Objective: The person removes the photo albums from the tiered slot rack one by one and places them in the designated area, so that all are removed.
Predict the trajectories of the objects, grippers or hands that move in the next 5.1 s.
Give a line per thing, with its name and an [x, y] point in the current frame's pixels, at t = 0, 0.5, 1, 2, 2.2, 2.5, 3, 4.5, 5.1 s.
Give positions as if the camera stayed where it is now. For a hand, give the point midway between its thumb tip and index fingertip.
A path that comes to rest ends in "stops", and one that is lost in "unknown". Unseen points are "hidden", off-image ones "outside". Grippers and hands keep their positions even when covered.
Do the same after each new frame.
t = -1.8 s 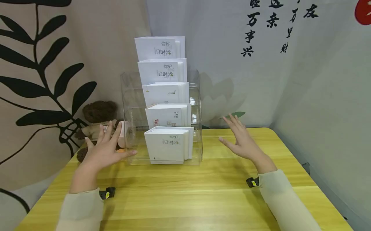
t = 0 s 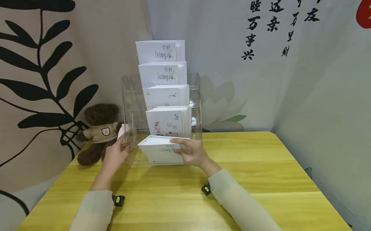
white photo album with Chinese lettering: [165, 152] [169, 135] [210, 115] [228, 140] [228, 141] [224, 142] [223, 142] [219, 144] [219, 144]
right hand: [169, 147] [180, 133] [225, 110] [242, 127] [240, 128] [237, 132] [232, 133] [223, 138] [221, 136]

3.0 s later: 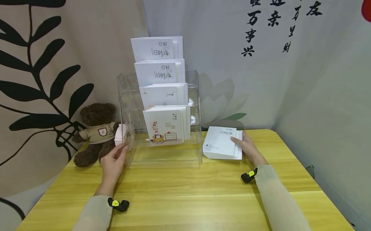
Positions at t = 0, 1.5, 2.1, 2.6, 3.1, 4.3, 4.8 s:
right hand: [232, 132] [222, 137] [220, 135] [213, 124] [189, 115] [177, 115] [171, 117]

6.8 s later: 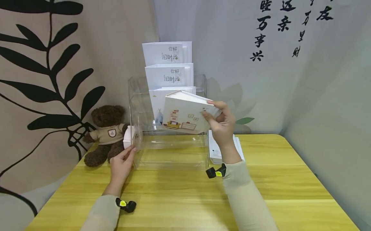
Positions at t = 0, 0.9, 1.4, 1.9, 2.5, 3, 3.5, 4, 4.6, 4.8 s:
photo album with furniture illustration: [188, 114] [227, 117] [249, 121] [264, 134] [267, 140] [267, 140] [270, 137] [264, 146] [261, 148] [260, 148]
right hand: [202, 108] [242, 108] [263, 112] [274, 125] [267, 143] [264, 149] [273, 144] [271, 146] [269, 147] [268, 148]

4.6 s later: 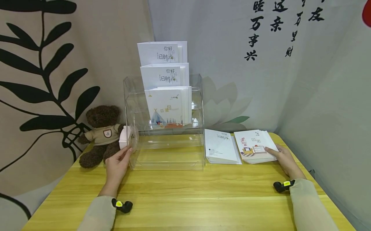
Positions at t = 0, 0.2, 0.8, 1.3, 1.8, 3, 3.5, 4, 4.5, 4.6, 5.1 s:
right hand: [263, 145] [262, 145] [260, 146] [261, 147] [261, 148] [262, 147] [262, 147] [262, 147] [260, 143] [257, 138] [209, 121]

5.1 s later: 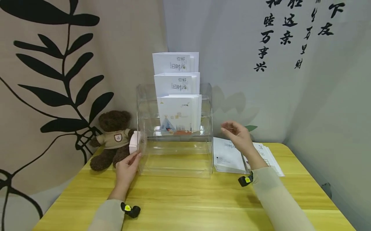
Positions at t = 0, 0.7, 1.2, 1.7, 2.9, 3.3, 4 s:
right hand: [219, 128] [188, 99] [186, 102] [187, 108] [191, 117] stops

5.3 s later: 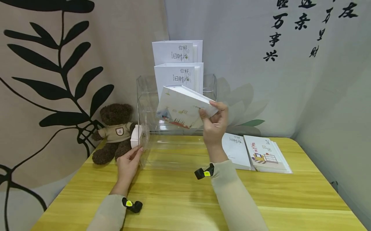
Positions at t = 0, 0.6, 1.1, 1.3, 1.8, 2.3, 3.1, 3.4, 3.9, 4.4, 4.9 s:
photo album with tent illustration: [184, 108] [181, 117] [183, 123] [183, 126] [183, 133] [175, 158] [173, 180] [173, 181] [171, 183] stops
right hand: [201, 107] [198, 110] [199, 114] [200, 115] [199, 121] [188, 139] [185, 165] [182, 168] [180, 171] stops

